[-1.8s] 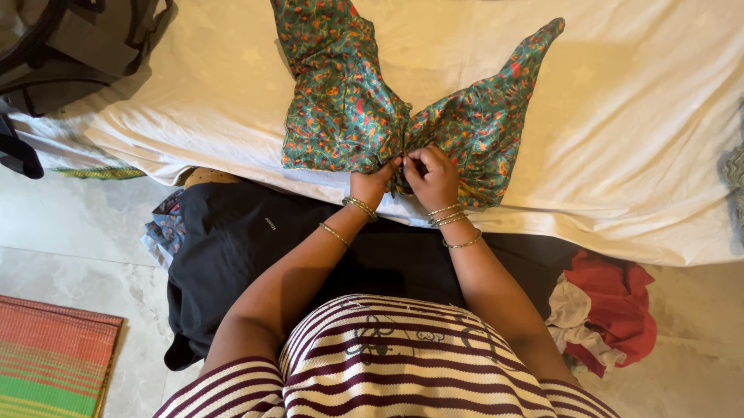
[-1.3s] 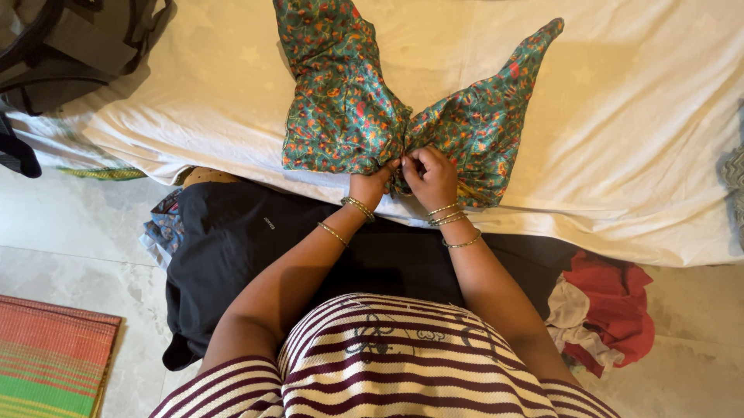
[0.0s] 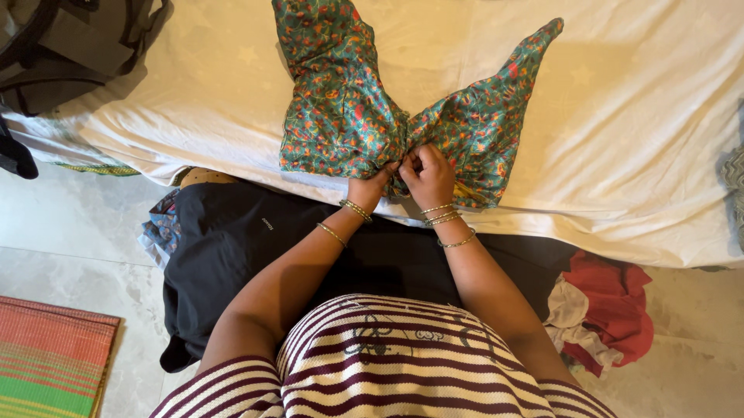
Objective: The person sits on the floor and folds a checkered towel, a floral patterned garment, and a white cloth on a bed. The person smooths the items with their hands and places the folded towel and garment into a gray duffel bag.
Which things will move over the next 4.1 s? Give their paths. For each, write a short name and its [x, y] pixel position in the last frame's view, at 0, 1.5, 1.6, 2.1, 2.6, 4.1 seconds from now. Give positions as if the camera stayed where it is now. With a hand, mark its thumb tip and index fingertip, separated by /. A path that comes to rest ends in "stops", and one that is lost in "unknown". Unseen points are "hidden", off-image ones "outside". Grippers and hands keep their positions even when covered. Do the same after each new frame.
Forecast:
right hand: [404, 160]/[413, 162] [410, 151]/[409, 141] [408, 152]/[409, 144] [409, 152]/[412, 147] [407, 153]/[410, 153] [409, 156]/[412, 146]

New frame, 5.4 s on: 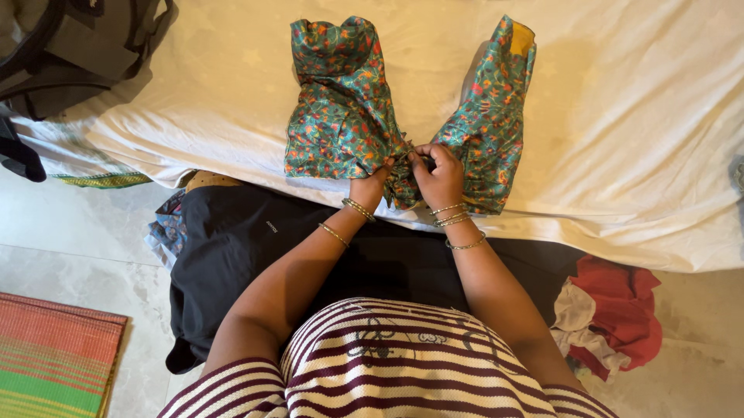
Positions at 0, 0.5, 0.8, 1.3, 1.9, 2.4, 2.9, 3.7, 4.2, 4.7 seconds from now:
green floral blouse: [398, 144] [397, 144] [396, 143] [392, 144] [399, 143] [418, 125] [449, 226] [454, 224] [431, 215] [436, 210]
left hand: [392, 163]/[388, 157] [389, 161]/[386, 158] [398, 160]/[395, 150] [396, 161]/[394, 150] [380, 155]/[379, 145] [354, 128]/[346, 125] [297, 165]/[238, 86] [334, 219]/[347, 200] [317, 171]/[337, 170] [346, 202]/[353, 195]
right hand: [413, 154]/[417, 153] [412, 156]/[417, 156] [411, 159]/[417, 157] [407, 163]/[414, 160] [434, 146]/[442, 133] [513, 169]/[521, 157] [704, 208]/[720, 171] [587, 158]/[615, 131] [464, 170]/[477, 150] [490, 166]/[495, 167]

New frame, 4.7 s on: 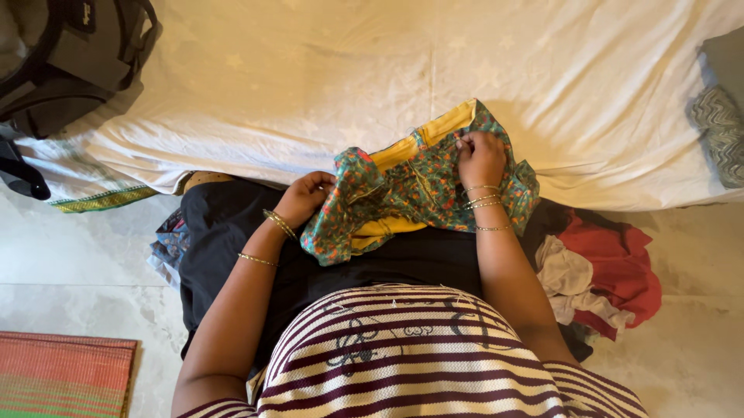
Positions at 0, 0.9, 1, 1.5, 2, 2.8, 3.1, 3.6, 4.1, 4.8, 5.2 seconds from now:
green floral blouse: [416, 188] [398, 53] [399, 58] [395, 69] [388, 58] [386, 68] [390, 71] [387, 71] [384, 74] [388, 75] [395, 78]
left hand: [330, 190]/[336, 183] [305, 62]/[277, 21] [319, 93]/[298, 58] [256, 101]/[252, 84] [309, 123]/[287, 89] [239, 107]/[226, 100] [250, 106]/[248, 104] [250, 103]/[243, 93] [251, 125]/[235, 117] [236, 109]/[207, 84] [359, 77]/[355, 56]
right hand: [462, 140]/[468, 141] [465, 56]/[490, 30] [439, 90]/[460, 64] [439, 104]/[451, 89] [351, 162]/[361, 123] [366, 164]/[369, 163] [359, 156]/[364, 160] [362, 164]/[363, 163] [354, 177]/[358, 173] [368, 144]/[373, 123] [373, 137]/[382, 128]

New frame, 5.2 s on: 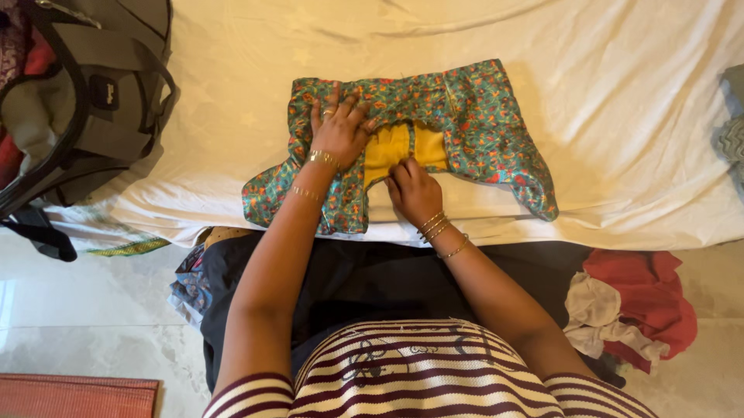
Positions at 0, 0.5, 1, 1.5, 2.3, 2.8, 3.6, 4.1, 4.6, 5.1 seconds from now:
green floral blouse: [405, 121] [419, 129] [414, 134] [414, 133] [416, 130] [412, 132] [403, 129] [404, 129] [352, 126] [333, 144]
left hand: [368, 122]/[363, 101] [375, 126]/[367, 94] [358, 121]/[360, 109] [479, 172]/[466, 158] [509, 153]/[506, 139] [478, 211]/[470, 210] [457, 219]/[446, 216] [338, 158]/[333, 144] [263, 156]/[276, 148] [316, 172]/[295, 143]
right hand: [386, 180]/[394, 171] [455, 164]/[465, 155] [565, 160]/[573, 153] [590, 150]/[584, 152] [603, 148]/[592, 158] [585, 148]/[553, 176] [537, 166]/[539, 163] [542, 152]/[536, 139] [330, 145]/[319, 128] [351, 159]/[343, 148]

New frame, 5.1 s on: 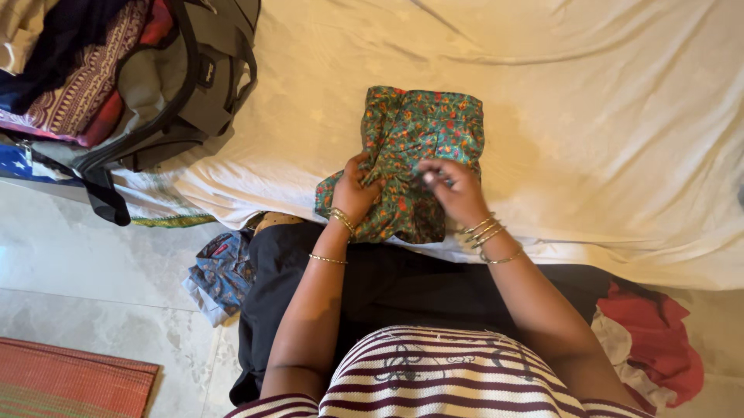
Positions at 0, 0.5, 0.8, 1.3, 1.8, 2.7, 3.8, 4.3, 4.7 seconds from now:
green floral blouse: [407, 160] [405, 164] [405, 168] [400, 191] [400, 192] [491, 113] [469, 154] [471, 154] [498, 151]
left hand: [383, 184]/[366, 155] [349, 188]/[341, 173] [371, 202]/[350, 193] [374, 236]/[366, 218] [370, 229]/[362, 221] [399, 162]/[404, 153] [369, 154]/[363, 156] [369, 159]/[359, 161] [407, 148]/[402, 143]
right hand: [426, 176]/[420, 165] [422, 192]/[422, 180] [422, 188]/[424, 182] [387, 135]/[389, 109] [369, 117]/[367, 115] [573, 150]/[577, 138] [519, 189]/[526, 192] [526, 186]/[532, 188] [540, 180]/[556, 170]

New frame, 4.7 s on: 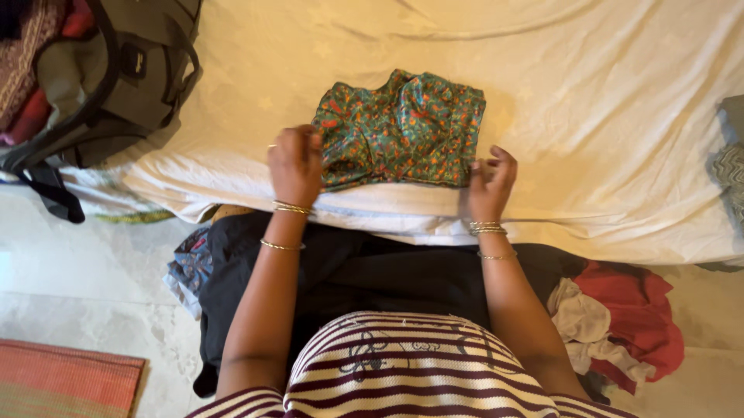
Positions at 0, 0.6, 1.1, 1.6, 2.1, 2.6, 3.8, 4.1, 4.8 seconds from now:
green floral blouse: [393, 134] [389, 131] [391, 130] [391, 130] [391, 130] [391, 130] [386, 125] [380, 140] [420, 137]
left hand: [317, 135]/[312, 129] [385, 143]/[367, 116] [388, 143]/[367, 114] [389, 139]/[367, 108] [386, 141]/[365, 109] [374, 146]/[349, 115] [312, 163]/[281, 133] [310, 168]/[285, 133] [421, 239]/[426, 188]
right hand: [475, 161]/[491, 149] [385, 144]/[401, 113] [390, 117]/[418, 93] [398, 122]/[420, 91] [427, 129]/[449, 102] [439, 137]/[468, 112] [418, 173]/[433, 144] [402, 183]/[409, 151] [436, 160]/[442, 142]

